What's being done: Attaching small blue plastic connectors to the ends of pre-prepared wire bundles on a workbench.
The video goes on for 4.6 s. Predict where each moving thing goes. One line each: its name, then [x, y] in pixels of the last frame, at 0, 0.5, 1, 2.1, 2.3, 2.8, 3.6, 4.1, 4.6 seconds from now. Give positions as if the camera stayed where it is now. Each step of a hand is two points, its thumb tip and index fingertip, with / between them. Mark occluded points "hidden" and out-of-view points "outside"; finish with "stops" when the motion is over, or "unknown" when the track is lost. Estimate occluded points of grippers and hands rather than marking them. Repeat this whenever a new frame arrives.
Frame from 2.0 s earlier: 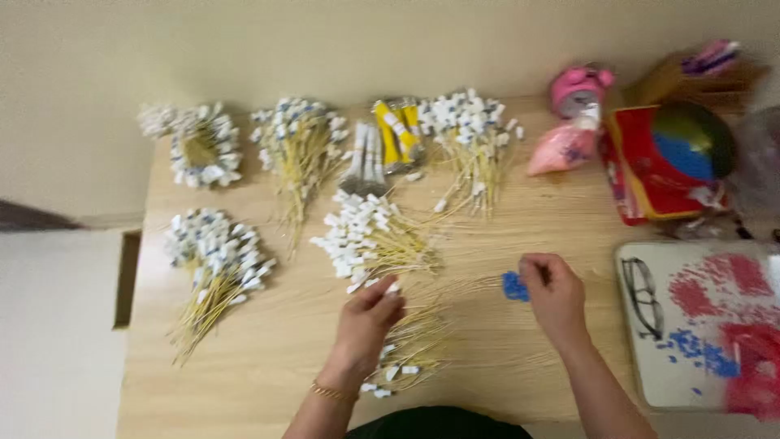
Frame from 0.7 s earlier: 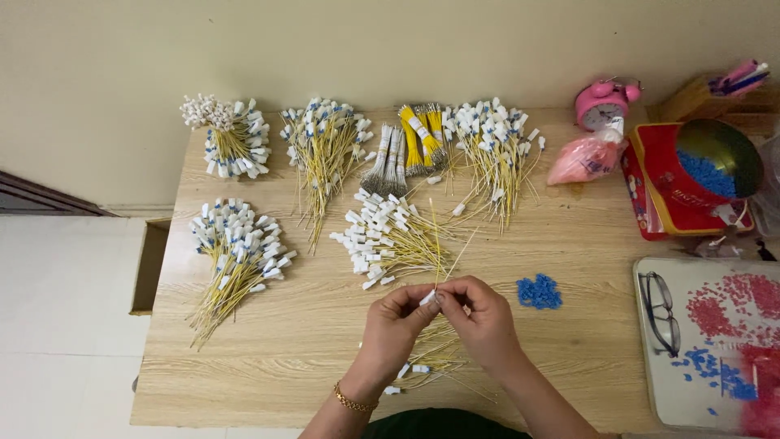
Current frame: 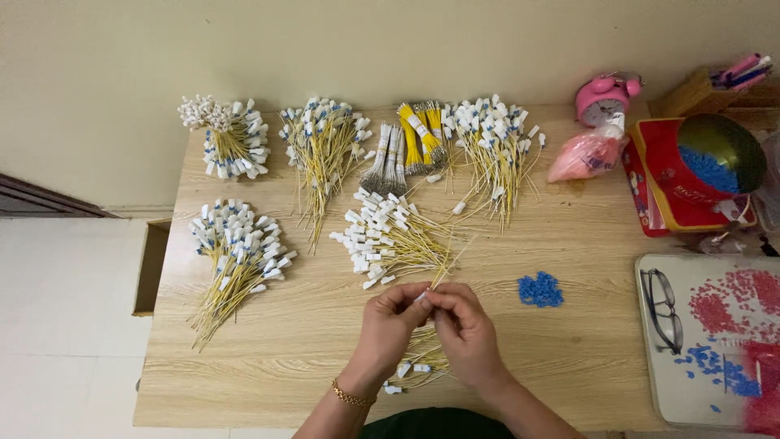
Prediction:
yellow wire pair with white plug: [430, 289] [427, 297] [432, 286] [433, 292] [419, 306] hidden hidden hidden hidden
small blue connector: hidden hidden [449, 285] [431, 294] [422, 307] hidden hidden hidden hidden
small blue connector: hidden hidden hidden hidden hidden hidden hidden [547, 266] [522, 266]
left hand: [430, 302]/[434, 292] [430, 304]/[433, 301] [426, 302]/[432, 292] [429, 305]/[435, 295] [413, 321]/[416, 311] [395, 228]/[394, 234] [401, 200]/[402, 201] [406, 215]/[399, 214] [387, 213]/[385, 213]
right hand: [434, 318]/[425, 299] [433, 313]/[425, 295] [454, 293]/[446, 282] [436, 310]/[427, 290] [452, 312]/[445, 292] [575, 304]/[582, 292] [573, 288]/[576, 283] [560, 264]/[557, 256] [524, 272]/[523, 258]

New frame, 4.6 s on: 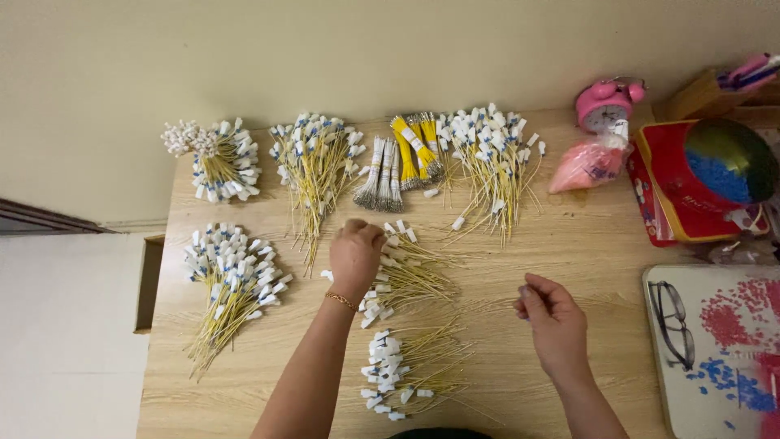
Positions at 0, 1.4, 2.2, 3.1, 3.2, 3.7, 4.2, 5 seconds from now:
yellow wire pair with white plug: hidden [429, 314] [430, 315] [423, 321] [424, 323] [421, 327] [417, 341] hidden
small blue connector: [523, 289] [445, 314] [430, 319] [426, 320] [426, 321] [424, 324] [412, 344] hidden
left hand: [382, 234]/[381, 233] [416, 328]/[427, 314] [424, 342]/[433, 331] [417, 338]/[426, 324] [417, 338]/[427, 324] [418, 339]/[426, 328] [401, 353]/[408, 343] [401, 313]/[396, 303]
right hand: [526, 296]/[524, 281] [454, 319]/[445, 312] [436, 325]/[435, 318] [433, 328]/[427, 318] [434, 326]/[428, 317] [427, 334]/[422, 321] [427, 362]/[417, 348] [572, 332]/[577, 323]

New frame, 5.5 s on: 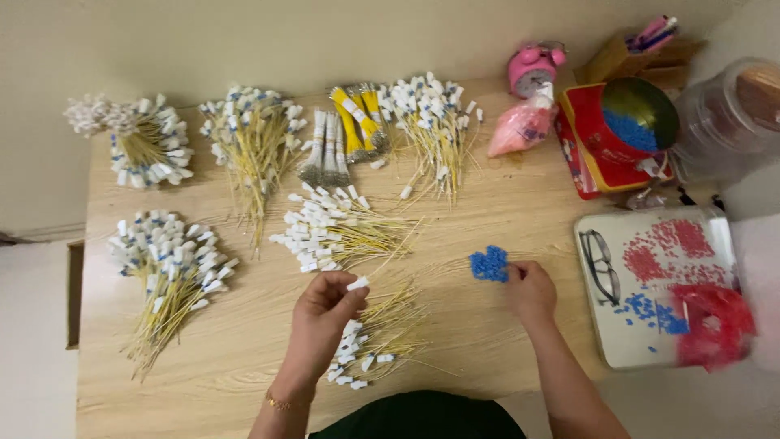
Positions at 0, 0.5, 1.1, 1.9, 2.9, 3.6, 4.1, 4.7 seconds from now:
yellow wire pair with white plug: [370, 276] [367, 276] [363, 285] [375, 282] [372, 299] hidden hidden hidden
yellow wire pair with white plug: hidden [325, 283] [325, 283] [325, 283] [325, 283] [325, 283] [350, 280] [372, 287]
left hand: [363, 293]/[359, 284] [364, 300]/[368, 286] [362, 302]/[361, 281] [378, 310]/[381, 297] [373, 311]/[377, 299] [326, 315]/[330, 306] [350, 292]/[344, 289] [359, 292]/[370, 283]
right hand: [511, 269]/[515, 270] [419, 279]/[409, 272] [384, 299]/[380, 287] [379, 299]/[371, 292] [381, 313]/[373, 297] [500, 293]/[499, 284] [508, 282]/[513, 280] [504, 282]/[508, 279]

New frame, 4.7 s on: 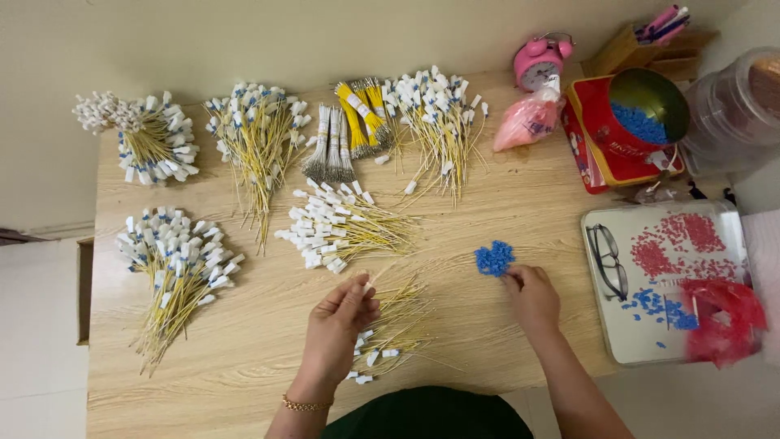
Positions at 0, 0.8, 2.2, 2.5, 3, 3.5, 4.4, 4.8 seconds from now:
yellow wire pair with white plug: [370, 283] [390, 286] [380, 290] [383, 290] [382, 278] [373, 295] hidden hidden
left hand: [358, 288]/[370, 279] [394, 302]/[393, 293] [382, 301]/[385, 291] [385, 301]/[384, 288] [381, 291]/[384, 280] [370, 304]/[371, 294] [337, 254]/[333, 251] [337, 255]/[330, 244]
right hand: [505, 279]/[509, 276] [398, 294]/[394, 287] [387, 298]/[381, 288] [389, 289]/[386, 286] [389, 294]/[381, 274] [392, 323]/[378, 295] [510, 278]/[517, 270] [503, 271]/[508, 269]

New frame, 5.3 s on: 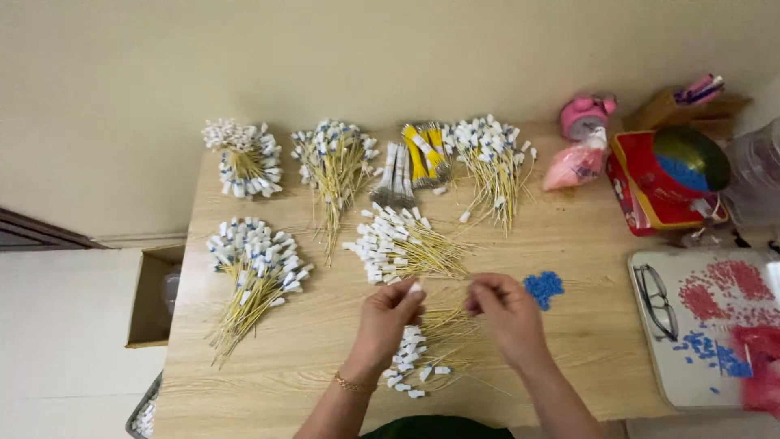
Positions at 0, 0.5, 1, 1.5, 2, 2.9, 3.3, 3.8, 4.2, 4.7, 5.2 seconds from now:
yellow wire pair with white plug: hidden hidden hidden hidden hidden hidden [384, 278] [404, 291] [421, 301] [423, 294] [427, 294]
small blue connector: hidden [439, 285] [433, 284] [425, 283] [420, 295] hidden hidden hidden hidden hidden hidden
left hand: [419, 295]/[421, 283] [410, 295]/[414, 279] [415, 298]/[420, 277] [417, 300]/[426, 282] [415, 306]/[425, 296] [379, 280]/[377, 269] [391, 287]/[387, 274] [395, 300]/[402, 284] [415, 313]/[420, 299] stops
right hand: [476, 293]/[470, 283] [443, 294]/[440, 283] [426, 288]/[422, 282] [427, 304]/[421, 282] [424, 316]/[418, 296] [551, 304]/[551, 300] [541, 307]/[551, 300] [549, 313]/[551, 303] [539, 302]/[543, 299] [486, 306]/[489, 290] [443, 306]/[441, 299]

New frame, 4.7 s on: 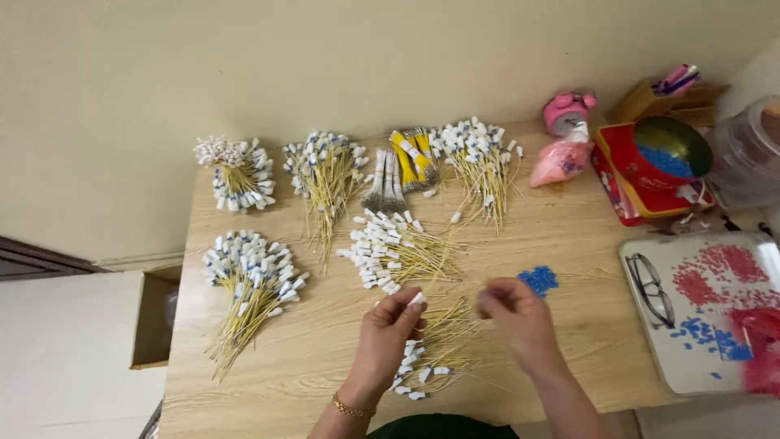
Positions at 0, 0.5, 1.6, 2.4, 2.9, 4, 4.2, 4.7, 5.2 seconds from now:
left hand: [420, 307]/[424, 296] [420, 311]/[422, 299] [420, 313]/[426, 302] [385, 294]/[381, 292] [401, 275]/[393, 269] [439, 305]/[441, 293] [443, 312]/[446, 294] [442, 311]/[448, 294] [439, 307]/[446, 295]
right hand: [484, 302]/[486, 286] [441, 303]/[439, 297] [426, 319]/[420, 298] [553, 322]/[554, 305] [549, 304]/[555, 296] [464, 301]/[464, 295] [447, 297]/[445, 291] stops

